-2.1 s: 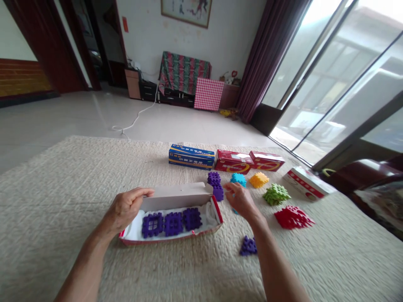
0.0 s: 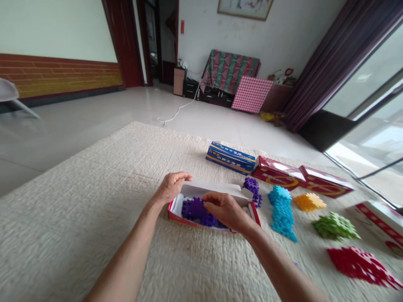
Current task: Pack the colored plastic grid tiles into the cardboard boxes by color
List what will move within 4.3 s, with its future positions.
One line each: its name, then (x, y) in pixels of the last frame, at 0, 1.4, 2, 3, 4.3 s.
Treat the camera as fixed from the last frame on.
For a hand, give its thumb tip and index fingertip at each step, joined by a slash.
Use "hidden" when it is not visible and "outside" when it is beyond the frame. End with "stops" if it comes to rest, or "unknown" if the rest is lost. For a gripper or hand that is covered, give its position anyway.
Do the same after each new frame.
solid purple square tile: (197, 207) (186, 209) (189, 209) (192, 208) (192, 208)
purple square frame tile: hidden hidden hidden (254, 199) (210, 215)
left hand: (185, 177)/(193, 178) (184, 179)/(194, 179) (184, 179)/(194, 179) (183, 178)/(184, 177) (194, 189)/(197, 190)
right hand: (206, 205)/(201, 206) (184, 217)/(191, 204) (189, 215)/(190, 204) (261, 201)/(257, 192) (217, 210)/(214, 209)

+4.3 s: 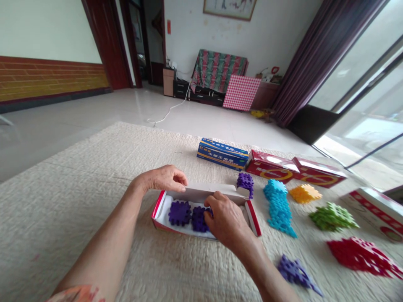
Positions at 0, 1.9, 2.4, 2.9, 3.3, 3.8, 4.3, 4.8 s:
purple square frame tile: hidden hidden (245, 202) (250, 210) (228, 201) (217, 215) stops
right hand: (209, 211)/(207, 210) (243, 189)/(252, 186) (245, 205)/(252, 200) (253, 217)/(250, 208) (236, 216)/(230, 197) (225, 223)/(220, 208) (246, 176)/(252, 170) (236, 184)/(245, 176)

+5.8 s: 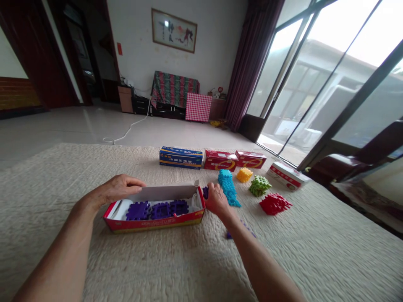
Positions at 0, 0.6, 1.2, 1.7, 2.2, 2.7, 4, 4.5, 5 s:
purple square grid tile: hidden (208, 192) (212, 181) (143, 206) (138, 212) stops
purple square grid tile: hidden hidden (209, 194) (209, 194) (209, 194) (209, 194) (160, 209) stops
left hand: (142, 190)/(146, 188) (140, 190)/(144, 189) (139, 187)/(144, 186) (135, 183)/(144, 178) (136, 185)/(145, 179) (140, 182)/(146, 180) (138, 183)/(145, 180) (139, 184)/(146, 180) (140, 185)/(146, 184)
right hand: (200, 195)/(208, 190) (215, 198)/(205, 188) (212, 187)/(208, 175) (144, 214)/(138, 203) (158, 192)/(156, 187) (219, 198)/(208, 186) (168, 213)/(159, 202) (214, 189)/(207, 182) (216, 200)/(207, 192)

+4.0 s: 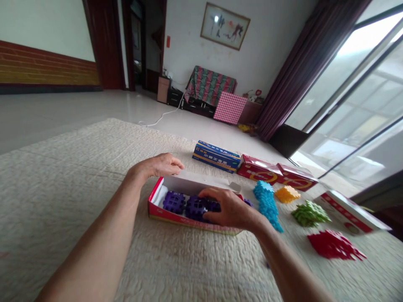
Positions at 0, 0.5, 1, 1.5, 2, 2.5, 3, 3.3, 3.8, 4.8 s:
purple square frame tile: hidden (249, 208) (248, 208) (233, 199) (216, 212) stops
solid purple square tile: hidden hidden hidden (252, 208) (252, 208) (252, 208) (250, 208) (252, 207) (224, 192) (174, 201)
right hand: (207, 215)/(199, 200) (259, 203)/(250, 192) (255, 215)/(244, 203) (244, 211)/(236, 196) (233, 210)/(226, 198) (260, 216)/(246, 202) (252, 215)/(242, 202) (254, 213)/(246, 200) (227, 204)/(223, 186) (257, 204)/(252, 195)

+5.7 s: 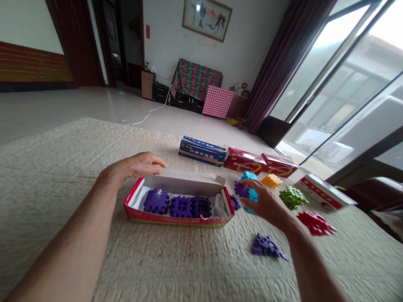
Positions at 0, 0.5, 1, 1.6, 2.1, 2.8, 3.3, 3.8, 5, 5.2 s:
solid purple square tile: (242, 189) (186, 199) (182, 206) stops
purple square frame tile: hidden hidden (233, 200) (235, 201) (238, 188) (204, 207) stops
purple square frame tile: hidden hidden hidden hidden (236, 201) (236, 201) (236, 201) (236, 199) (156, 196) (157, 199)
right hand: (243, 198)/(239, 185) (191, 210)/(184, 193) (230, 188)/(226, 178) (239, 209)/(228, 197) (242, 194)/(238, 180) (215, 208)/(209, 188) (241, 202)/(233, 191) (237, 202)/(232, 195) (161, 202)/(151, 189) (173, 193)/(166, 182)

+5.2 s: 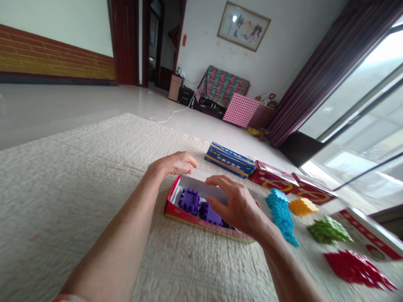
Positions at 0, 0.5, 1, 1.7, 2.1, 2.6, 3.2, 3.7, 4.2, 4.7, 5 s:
purple triangular tile: (295, 278) (295, 278) (295, 276) (274, 226) (211, 208) (190, 203) stops
purple triangular tile: hidden hidden hidden hidden (303, 278) (303, 278) (303, 278) (304, 282) (291, 230) (225, 210) (218, 211)
left hand: (190, 171)/(197, 170) (196, 174)/(192, 173) (200, 172)/(195, 171) (190, 170)/(188, 172) (186, 169)/(186, 170) (185, 169)/(186, 170) (188, 172)/(187, 171) stops
right hand: (211, 199)/(206, 187) (306, 244)/(295, 231) (319, 294)/(295, 265) (290, 236)/(277, 221) (218, 211)/(208, 202) (213, 200)/(205, 190) (311, 286)/(292, 255) (311, 293)/(291, 269) (295, 241)/(287, 228) (230, 215)/(220, 206) (241, 212)/(233, 203)

